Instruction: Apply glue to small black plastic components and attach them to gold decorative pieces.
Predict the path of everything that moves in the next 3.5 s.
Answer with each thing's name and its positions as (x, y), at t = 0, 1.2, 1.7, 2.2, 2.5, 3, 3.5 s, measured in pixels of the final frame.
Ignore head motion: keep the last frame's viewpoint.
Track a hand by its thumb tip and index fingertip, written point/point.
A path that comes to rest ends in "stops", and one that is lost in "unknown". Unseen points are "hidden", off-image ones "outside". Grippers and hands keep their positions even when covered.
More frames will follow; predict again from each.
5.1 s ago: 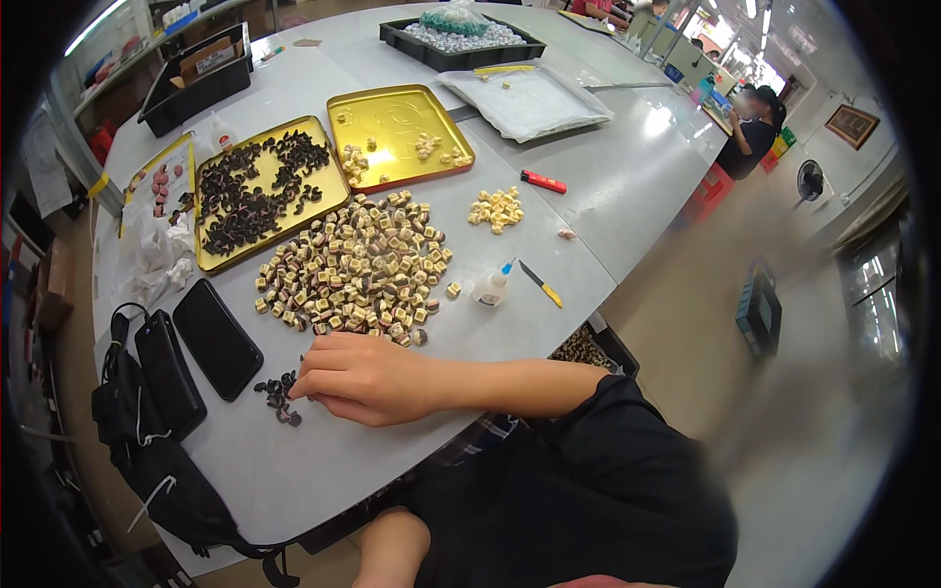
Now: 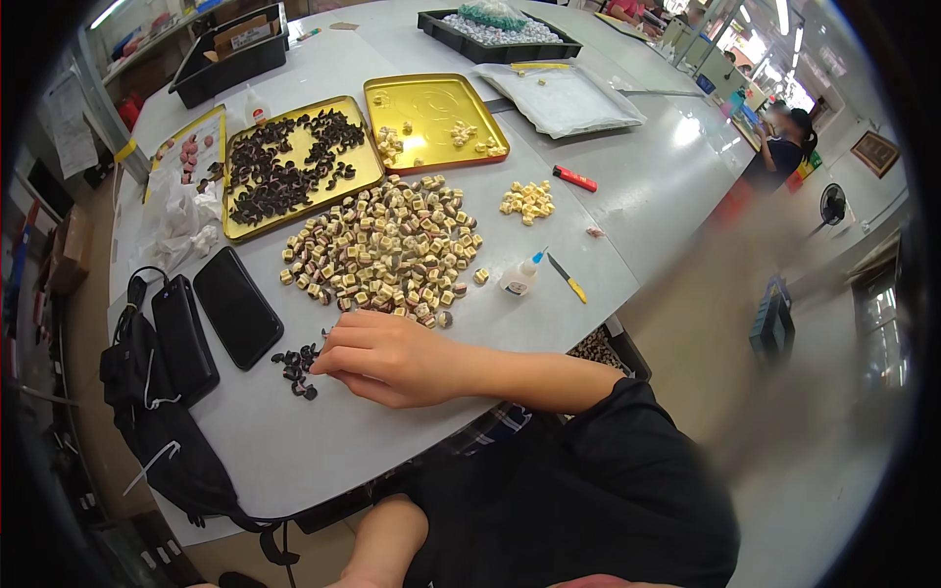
glue bottle with blue needle tip: (520, 276) (520, 276) (520, 276) (520, 276) (520, 276) (537, 261) (493, 286)
black C-shaped plastic piece: hidden hidden (330, 388) (419, 386) (394, 380) (405, 387) (414, 392)
left hand: outside (335, 435)/(331, 431) (355, 418)/(326, 396) (425, 397)/(409, 380) (408, 386)/(390, 373) (422, 393)/(402, 377) (429, 399)/(412, 376)
right hand: (349, 377)/(332, 373) (361, 372)/(349, 368) (361, 394)/(349, 393) (446, 392)/(432, 384) (532, 312)/(555, 278) (530, 269)/(531, 248) (514, 273)/(494, 267)

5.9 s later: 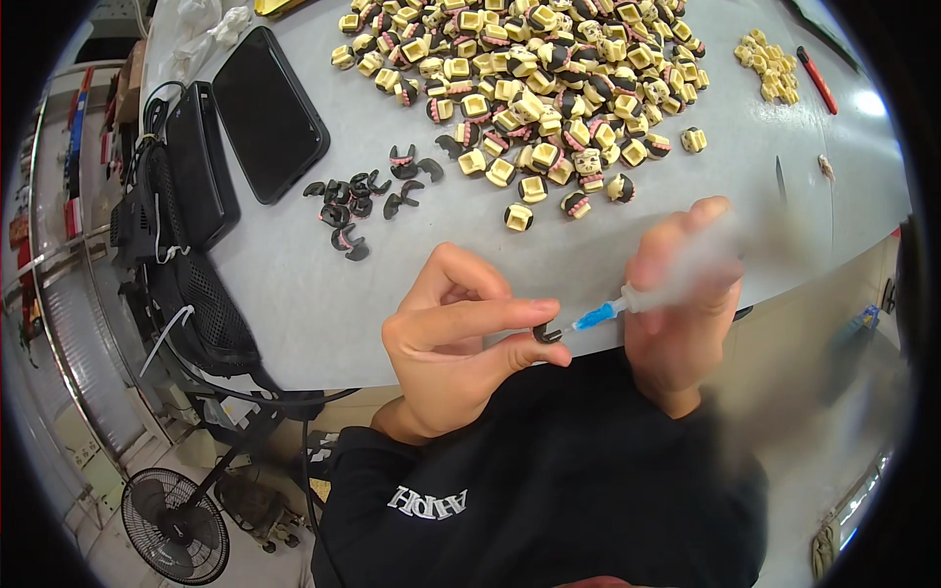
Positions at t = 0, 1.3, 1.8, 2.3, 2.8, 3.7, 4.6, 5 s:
glue bottle with blue needle tip: (691, 270) (719, 275) (701, 292) (694, 291) (695, 288) (698, 286) (745, 263) (699, 234)
black C-shaped plastic piece: (545, 334) (516, 335) (525, 336) (527, 337) (526, 337) (528, 332) (519, 310) (500, 302)
left hand: (568, 358)/(551, 304) (537, 369)/(527, 310) (548, 367)/(535, 311) (548, 374)/(537, 311) (547, 373)/(537, 312) (551, 373)/(532, 302) (548, 346)/(530, 285) (531, 333)/(507, 279)
right hand: (753, 267)/(687, 217) (788, 299)/(673, 152) (785, 314)/(665, 175) (780, 319)/(661, 185) (778, 308)/(671, 184) (777, 322)/(682, 180) (724, 253)/(767, 202) (694, 239)/(723, 195)

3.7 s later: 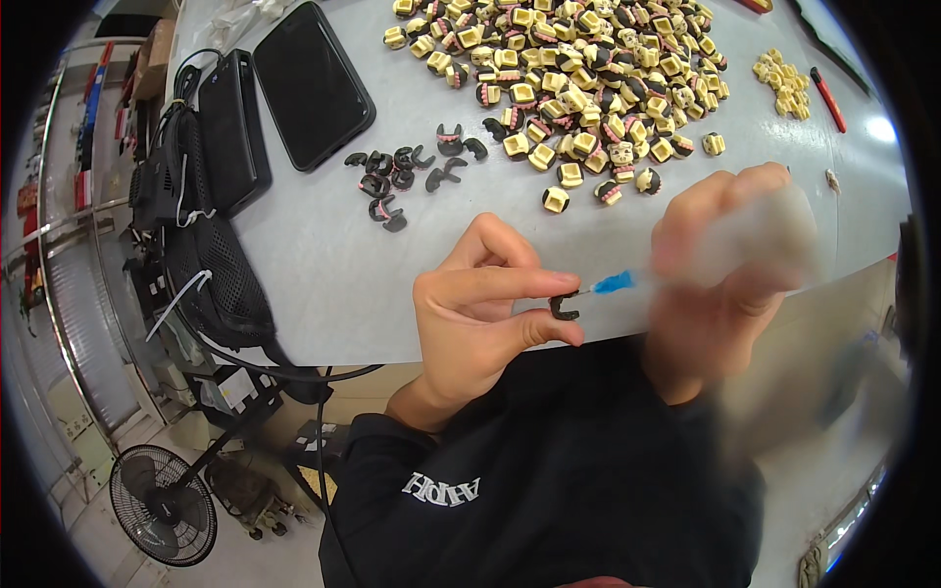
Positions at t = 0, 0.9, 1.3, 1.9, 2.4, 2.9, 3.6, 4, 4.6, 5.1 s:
glue bottle with blue needle tip: (731, 244) (759, 251) (713, 223) stops
black C-shaped plastic piece: (563, 306) (556, 284) (537, 277) (528, 279) (523, 287) (572, 311) (584, 330) (601, 316) (650, 322) (637, 332)
small cream-gold decorative piece: hidden hidden hidden hidden (809, 133) (630, 352) (598, 332) (610, 324) (648, 338) (643, 336)
left hand: (582, 348)/(570, 276) (581, 320)/(568, 260) (563, 309)/(546, 254) (554, 308)/(537, 258) (547, 317)/(529, 267) (586, 333)/(581, 293) (592, 356)/(598, 306) (611, 351)/(603, 282) (488, 370)/(541, 279) (485, 362)/(541, 305)
right hand: (795, 279)/(711, 169) (740, 246)/(779, 202) (712, 236)/(740, 196) (778, 110)/(779, 95) (813, 150)/(815, 127) (628, 374)/(637, 346) (606, 342)/(602, 308) (616, 337)/(600, 276) (649, 362)/(635, 292) (650, 356)/(630, 308)

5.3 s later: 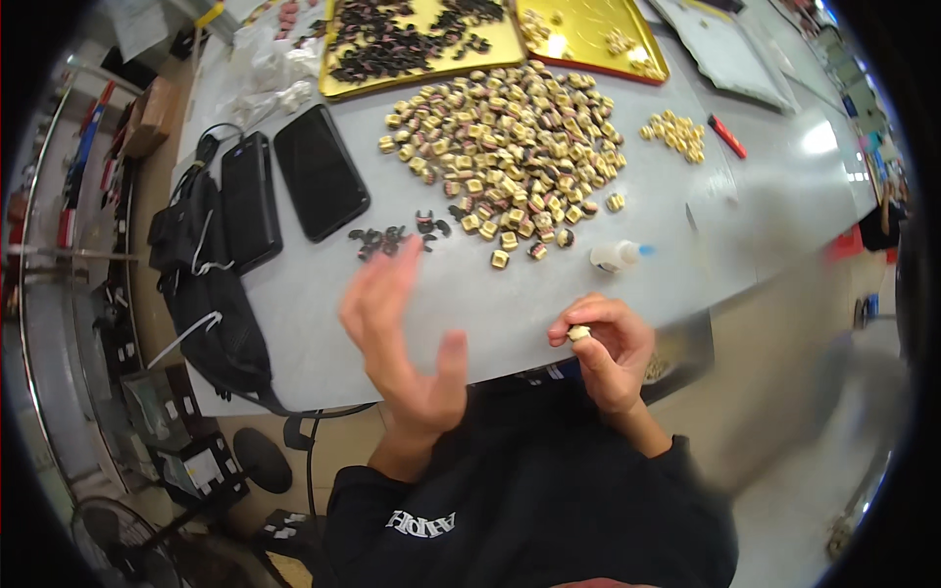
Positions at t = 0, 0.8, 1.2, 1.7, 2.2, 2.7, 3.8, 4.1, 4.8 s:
glue bottle with blue needle tip: (617, 256) (617, 256) (617, 256) (617, 256) (617, 256) (617, 256) (617, 256) (617, 256) (603, 226)
black C-shaped plastic piece: hidden hidden hidden hidden hidden (405, 278) (503, 285) (518, 302) (513, 314)
left hand: (446, 313)/(424, 255) (470, 335)/(470, 307) (462, 328)/(468, 308) (416, 304)/(401, 288) (410, 292)/(409, 280) (401, 296)/(396, 288) (500, 296)/(493, 292) (512, 310)/(504, 305) (515, 325)/(499, 316)
right hand: (577, 343)/(569, 318) (569, 340)/(568, 322) (559, 337)/(552, 337) (549, 325)/(540, 319) (541, 332)/(531, 320) (536, 341)/(528, 329) (654, 171)/(650, 127) (647, 289)/(646, 237) (622, 231)/(591, 190)

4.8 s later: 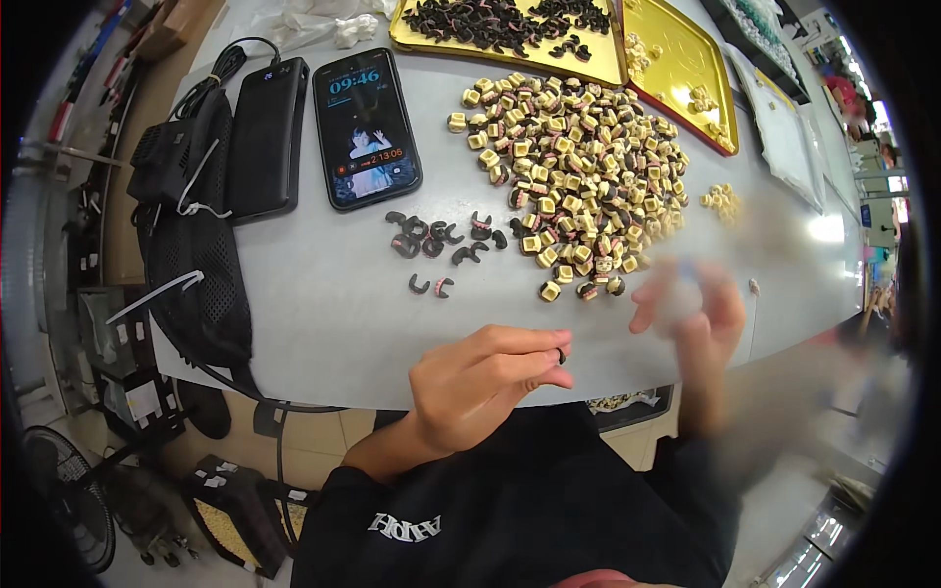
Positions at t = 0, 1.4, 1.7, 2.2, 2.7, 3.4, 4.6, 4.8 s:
glue bottle with blue needle tip: (679, 298) (694, 263) (700, 263) (669, 267) (658, 278) (660, 282) (664, 283) (668, 277)
black C-shaped plastic piece: (560, 356) (545, 367) (543, 363) (540, 358) (547, 362) stops
left hand: (556, 366)/(549, 357) (552, 366)/(549, 347) (555, 375)/(544, 347) (552, 380)/(547, 334) (550, 390)/(556, 326) (554, 397)/(555, 332) (557, 383)/(558, 330) (555, 393)/(551, 326)
right hand: (692, 308)/(670, 253) (746, 265)/(685, 229) (740, 267)/(692, 241) (703, 253)/(654, 248) (683, 280)/(644, 259) (672, 290)/(652, 261) (665, 310)/(660, 255) (675, 297)/(662, 251)

